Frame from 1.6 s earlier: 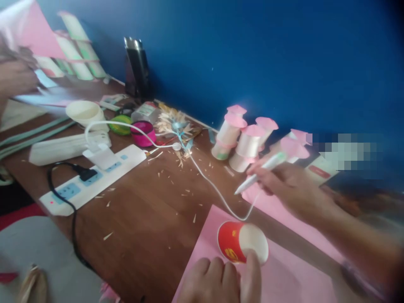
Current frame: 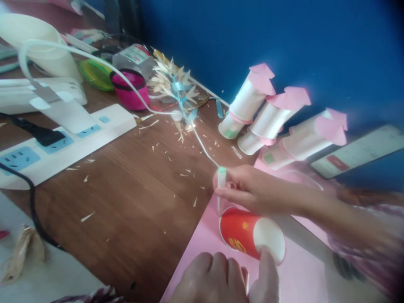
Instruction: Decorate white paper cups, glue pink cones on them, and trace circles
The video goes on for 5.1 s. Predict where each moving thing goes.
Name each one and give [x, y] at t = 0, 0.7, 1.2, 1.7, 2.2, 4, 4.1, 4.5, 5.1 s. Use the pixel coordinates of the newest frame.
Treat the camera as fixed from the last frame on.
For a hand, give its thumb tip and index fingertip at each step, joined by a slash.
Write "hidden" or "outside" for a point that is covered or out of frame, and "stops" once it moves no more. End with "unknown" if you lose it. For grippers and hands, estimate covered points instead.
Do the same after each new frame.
red paper cup: [251, 236] [253, 234] [255, 233] [264, 239] [262, 240] [272, 262] [271, 261] [269, 258] [269, 257]
white pen with green end: [221, 187] [254, 186] [278, 204] [303, 236] [305, 279] outside [227, 295] [232, 288] [229, 273]
right hand: [216, 192]/[225, 198] [253, 185]/[252, 192] [279, 206]/[274, 206] [303, 240]/[294, 236] [303, 284]/[293, 272] outside outside/[211, 299] outside/[215, 291] outside/[211, 279]

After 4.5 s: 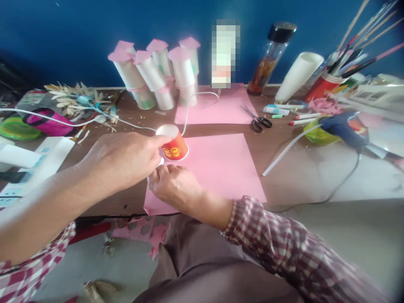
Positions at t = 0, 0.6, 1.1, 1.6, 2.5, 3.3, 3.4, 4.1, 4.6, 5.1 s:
red paper cup: [172, 143] [172, 143] [172, 143] [173, 142] [174, 141] [143, 145] [147, 157] [161, 170] [157, 170] [165, 166]
white pen with green end: [158, 166] [160, 164] [165, 167] [182, 174] [225, 168] [226, 173] stops
right hand: [161, 174]/[158, 176] [162, 173]/[159, 175] [170, 176]/[166, 177] [190, 178]/[183, 177] [230, 183]/[217, 176] [231, 184]/[218, 173] [231, 185]/[218, 174] [233, 187]/[220, 177] stops

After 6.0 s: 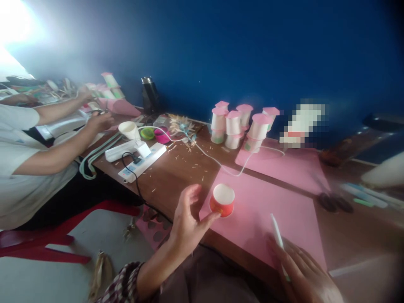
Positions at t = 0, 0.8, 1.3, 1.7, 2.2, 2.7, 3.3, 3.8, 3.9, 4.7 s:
white pen with green end: [279, 242] [278, 243] [283, 244] [237, 216] [190, 188] [190, 186] [192, 184] [201, 176] [202, 175] [228, 173]
left hand: [216, 212]/[198, 188] [227, 214]/[228, 203] [227, 215]/[229, 203] [229, 219]/[226, 200] [227, 219]/[228, 202] [227, 219]/[227, 202] [226, 218]/[227, 204] [226, 219]/[226, 204] [226, 219]/[226, 205] [226, 217]/[224, 199]
right hand: [283, 263]/[270, 240] [283, 260]/[269, 240] [294, 265]/[273, 243] unknown

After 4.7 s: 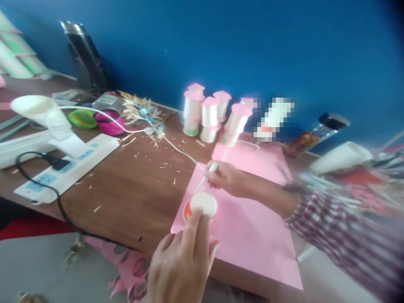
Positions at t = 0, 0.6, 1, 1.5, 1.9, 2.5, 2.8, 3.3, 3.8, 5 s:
red paper cup: [200, 209] [207, 212] [209, 214] [210, 216] [210, 217] [212, 218] [214, 221] stops
white pen with green end: [207, 177] [233, 191] [243, 208] [238, 237] [239, 257] [239, 267] [228, 298] [186, 264] [188, 260] [211, 270]
left hand: [208, 235]/[204, 213] [213, 235]/[209, 212] [216, 238]/[208, 213] [201, 237]/[208, 215] [202, 239]/[207, 215] [202, 238]/[208, 215] [200, 235]/[210, 216] stops
right hand: [202, 175]/[208, 178] [234, 191]/[236, 195] [246, 208]/[245, 212] [239, 243]/[236, 236] [237, 261]/[234, 253] [239, 273]/[235, 267] outside/[221, 297] [186, 277]/[183, 263] [191, 270]/[186, 260] [209, 282]/[206, 267]

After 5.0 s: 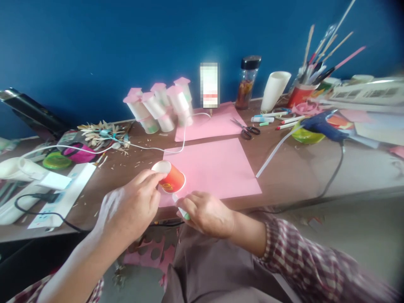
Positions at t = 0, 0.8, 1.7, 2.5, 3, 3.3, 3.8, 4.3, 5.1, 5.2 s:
red paper cup: [169, 177] [169, 176] [202, 176] [194, 172] [187, 166] stops
white pen with green end: [181, 208] [211, 172] [253, 171] [216, 150] [209, 141] stops
left hand: [154, 187]/[164, 175] [159, 185]/[164, 176] [193, 188]/[199, 183] [183, 194]/[184, 190] [176, 204]/[181, 208] unknown
right hand: [179, 213]/[178, 208] [213, 173]/[208, 172] [248, 186]/[237, 178] [200, 177]/[198, 158] [193, 167]/[192, 149] [192, 167]/[190, 147] [191, 167]/[190, 148] stops

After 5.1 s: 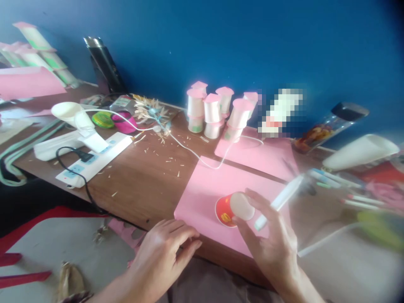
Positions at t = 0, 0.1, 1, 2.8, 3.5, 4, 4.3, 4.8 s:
red paper cup: [234, 210] [235, 209] [238, 208] [249, 209] [235, 208] stops
white pen with green end: [279, 202] [279, 202] [275, 203] outside [210, 180] [205, 190] stops
left hand: [195, 239]/[198, 241] [196, 239]/[198, 242] [209, 234]/[212, 234] [235, 225]/[250, 212] [236, 235]/[246, 215] [237, 236]/[244, 215] [241, 241]/[245, 216] [241, 239]/[245, 216]
right hand: [241, 215]/[251, 197] [241, 215]/[251, 196] [240, 214]/[251, 195] outside [207, 175]/[217, 182] [204, 189]/[213, 191] [203, 190]/[212, 191] [203, 187]/[212, 188]

